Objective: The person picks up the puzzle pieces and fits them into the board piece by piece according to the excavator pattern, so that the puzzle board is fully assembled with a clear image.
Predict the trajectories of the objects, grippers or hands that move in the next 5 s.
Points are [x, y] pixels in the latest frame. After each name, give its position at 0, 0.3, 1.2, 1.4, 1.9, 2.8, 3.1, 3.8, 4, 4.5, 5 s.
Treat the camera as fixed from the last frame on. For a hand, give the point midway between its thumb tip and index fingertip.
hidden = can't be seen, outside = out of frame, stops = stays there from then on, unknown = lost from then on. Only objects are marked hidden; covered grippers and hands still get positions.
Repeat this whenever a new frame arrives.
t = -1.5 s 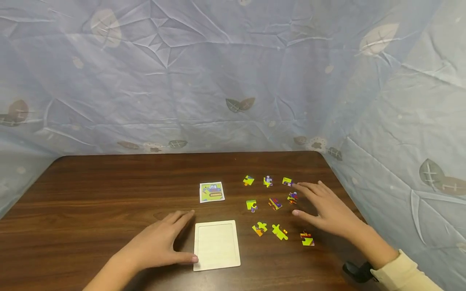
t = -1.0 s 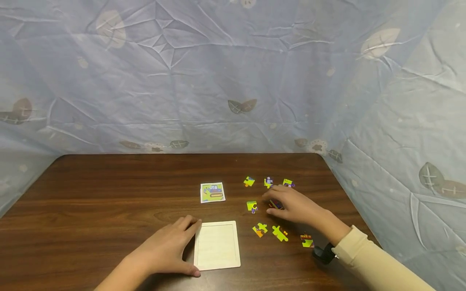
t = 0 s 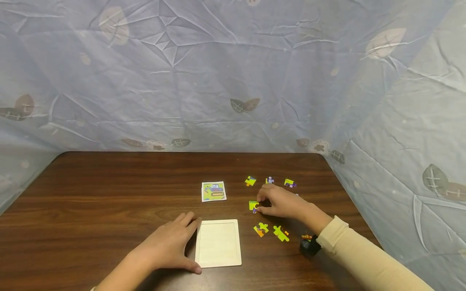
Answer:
green corner puzzle piece with excavator arm: [254, 206] [253, 200] [240, 207] [230, 215] [213, 230] [207, 232] stops
right hand: [257, 206] [257, 200] [245, 208] [235, 215] [218, 227] [212, 231] [211, 233] [212, 234] [222, 222] [269, 183] [269, 182]

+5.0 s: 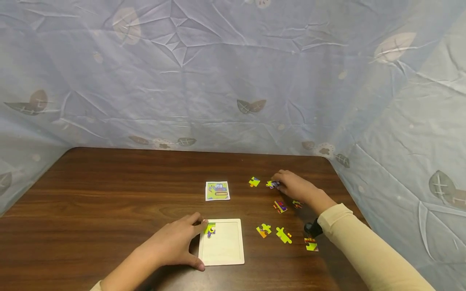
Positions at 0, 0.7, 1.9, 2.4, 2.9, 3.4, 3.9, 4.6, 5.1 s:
green puzzle piece with purple cab window: [273, 184] [273, 185] [269, 183] [250, 194] [233, 208] [226, 222] [221, 229] stops
right hand: [273, 184] [274, 186] [272, 185] [254, 195] [239, 209] [231, 222] [227, 229] [225, 228] [223, 229]

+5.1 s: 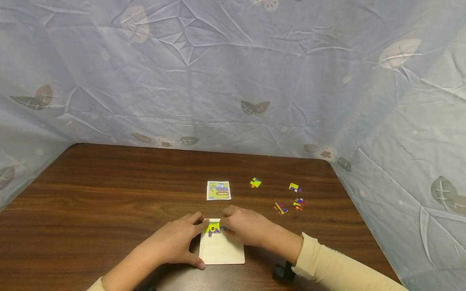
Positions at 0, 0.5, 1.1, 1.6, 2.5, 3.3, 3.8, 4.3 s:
right hand: [223, 228] [221, 230] [221, 230] [222, 232] [221, 232] [277, 188] [293, 187] [295, 188]

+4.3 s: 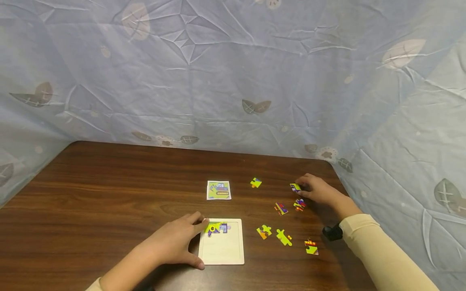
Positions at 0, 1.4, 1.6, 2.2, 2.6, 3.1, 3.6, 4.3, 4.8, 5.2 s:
green corner puzzle piece with purple cab rear: [296, 188] [297, 187] [297, 187] [302, 177] [300, 179] [277, 188] [255, 199] [237, 223] [234, 227] [233, 227]
right hand: [295, 188] [295, 188] [296, 188] [301, 180] [300, 181] [278, 191] [256, 203] [238, 227] [235, 229] [235, 233]

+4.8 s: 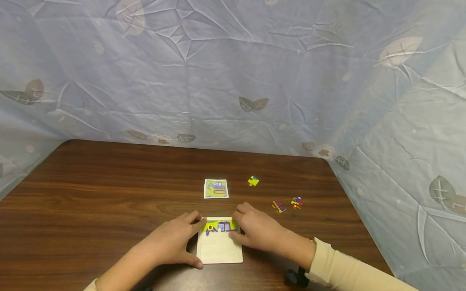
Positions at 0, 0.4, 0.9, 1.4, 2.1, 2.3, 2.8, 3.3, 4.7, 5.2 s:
right hand: [232, 228] [233, 232] [231, 231] [230, 231] [230, 231] [230, 232] [230, 231] [246, 221] [263, 229] [263, 230]

